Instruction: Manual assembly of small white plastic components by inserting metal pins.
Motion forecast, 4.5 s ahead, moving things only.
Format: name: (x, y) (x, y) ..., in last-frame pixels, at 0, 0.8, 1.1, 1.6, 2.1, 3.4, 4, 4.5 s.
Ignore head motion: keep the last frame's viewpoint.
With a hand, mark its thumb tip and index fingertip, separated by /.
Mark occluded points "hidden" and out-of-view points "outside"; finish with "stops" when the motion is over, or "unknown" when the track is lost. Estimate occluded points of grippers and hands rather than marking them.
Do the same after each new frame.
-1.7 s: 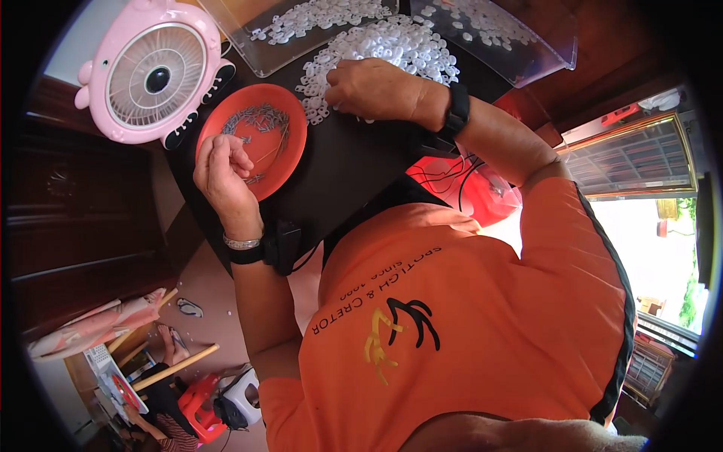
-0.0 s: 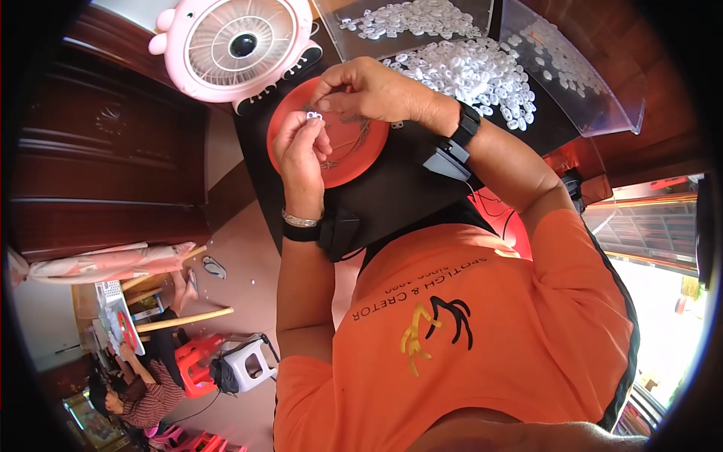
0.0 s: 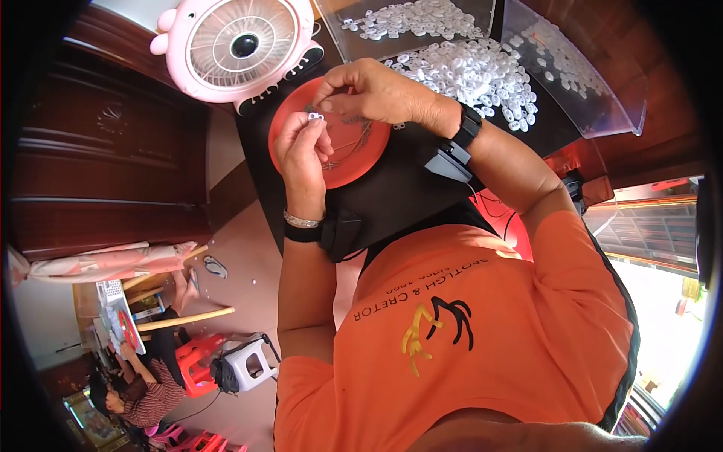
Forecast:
small white plastic base piece: (315, 116) (285, 119) (293, 118) (318, 118) stops
left hand: (317, 118)/(321, 128) (282, 119)/(292, 121) (294, 119)/(305, 124) (319, 118)/(327, 128) (321, 119)/(329, 128) (310, 119)/(320, 128) (315, 119)/(324, 129) (315, 119)/(327, 127)
right hand: (324, 109)/(321, 108) (331, 162)/(323, 158) (335, 128)/(333, 124) (326, 108)/(327, 107) (327, 107)/(330, 107) (378, 59)/(380, 57) (371, 72)/(367, 64) (352, 77)/(346, 70)

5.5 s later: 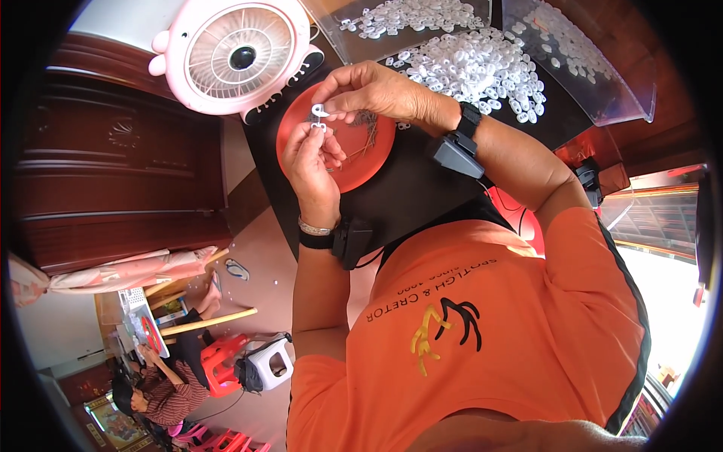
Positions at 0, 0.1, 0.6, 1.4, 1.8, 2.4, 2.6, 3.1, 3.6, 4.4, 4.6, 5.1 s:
small white plastic base piece: (319, 127) (317, 126) (318, 127) (320, 127) (319, 128) (322, 129) (322, 129) (318, 131) (322, 130) (343, 16) hidden hidden
white oval plastic cap piece: (320, 111) (320, 110) (319, 112) (317, 121) (319, 123) (321, 126) (321, 127) (317, 128) (321, 127) (343, 15) hidden hidden
left hand: (314, 127)/(328, 133) (314, 127)/(327, 132) (315, 126)/(327, 134) (318, 127)/(330, 134) (310, 127)/(327, 129) (305, 127)/(323, 129) (305, 127)/(323, 132) (299, 129)/(317, 136) (303, 128)/(320, 135) (298, 131)/(318, 142) (303, 125)/(324, 136) (311, 124)/(330, 133)
right hand: (327, 110)/(318, 108) (325, 110)/(318, 108) (327, 114)/(318, 110) (327, 121)/(318, 115) (331, 137)/(321, 118) (329, 140)/(318, 124) (327, 143)/(318, 127) (322, 147)/(311, 129) (328, 143)/(317, 124) (358, 35)/(354, 5) unknown

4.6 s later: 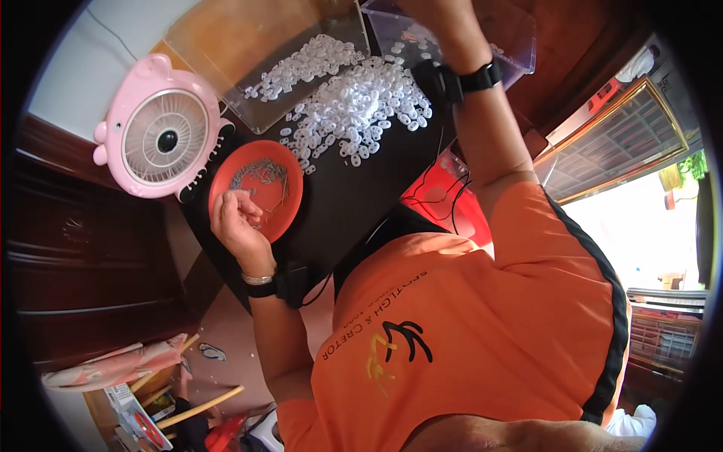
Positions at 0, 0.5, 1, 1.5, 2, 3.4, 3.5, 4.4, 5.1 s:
small white plastic base piece: hidden hidden hidden (243, 185) (233, 190) (235, 190) (235, 190) (228, 197) (236, 192)
left hand: (224, 194)/(244, 200) (231, 192)/(248, 196) (230, 191)/(247, 194) (239, 185)/(248, 185) (232, 190)/(241, 197) (233, 192)/(244, 194) (233, 192)/(243, 192) (222, 200)/(232, 200) (235, 196)/(241, 194)
right hand: outside (332, 132)/(325, 127) (320, 145)/(318, 139) (241, 182)/(243, 175) (263, 177)/(259, 170) (233, 181)/(231, 179) (233, 180)/(230, 175) (234, 188)/(238, 192) (233, 178)/(240, 178)

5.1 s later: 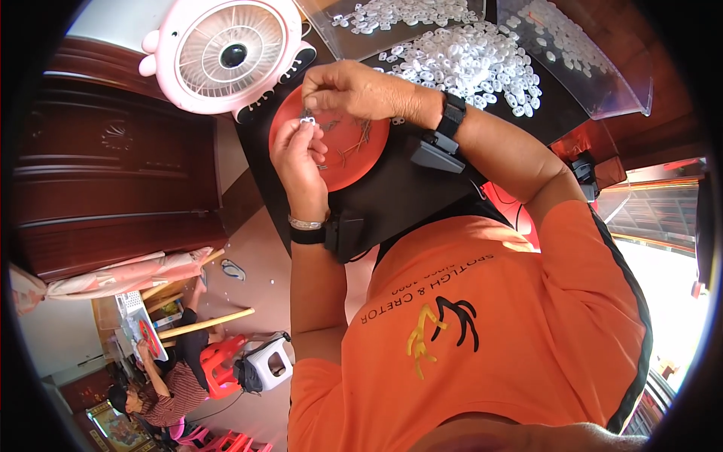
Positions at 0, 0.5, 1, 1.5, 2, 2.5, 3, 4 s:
left hand: (305, 124)/(312, 124) (312, 124)/(322, 129) (317, 123)/(325, 132) (311, 121)/(319, 129) (308, 121)/(316, 124) (301, 122)/(309, 126) (320, 122)/(326, 125) (302, 122)/(316, 124)
right hand: (308, 105)/(316, 107) (315, 111)/(323, 111) (317, 114)/(323, 111) (311, 122)/(320, 115) (310, 119)/(321, 117) (359, 69)/(357, 63) (392, 106)/(390, 95) (329, 114)/(313, 108)

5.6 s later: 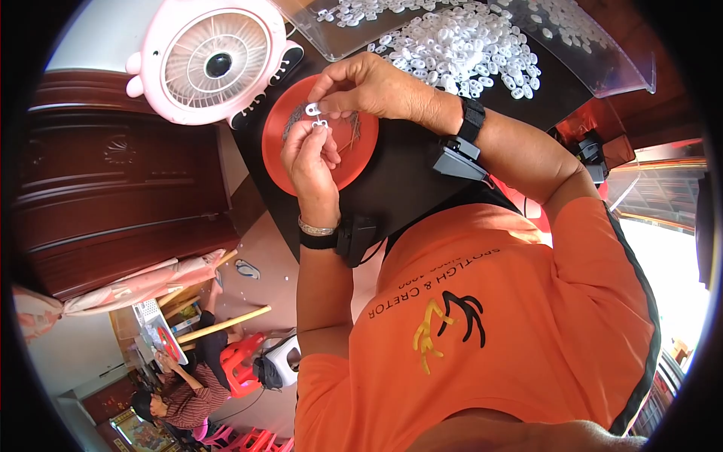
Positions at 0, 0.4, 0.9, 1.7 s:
white oval plastic cap piece: (313, 110) (316, 118) (314, 117) (323, 123)
right hand: (321, 108)/(313, 106) (327, 118)/(317, 113) (330, 136)/(319, 119) (331, 139)/(313, 121)

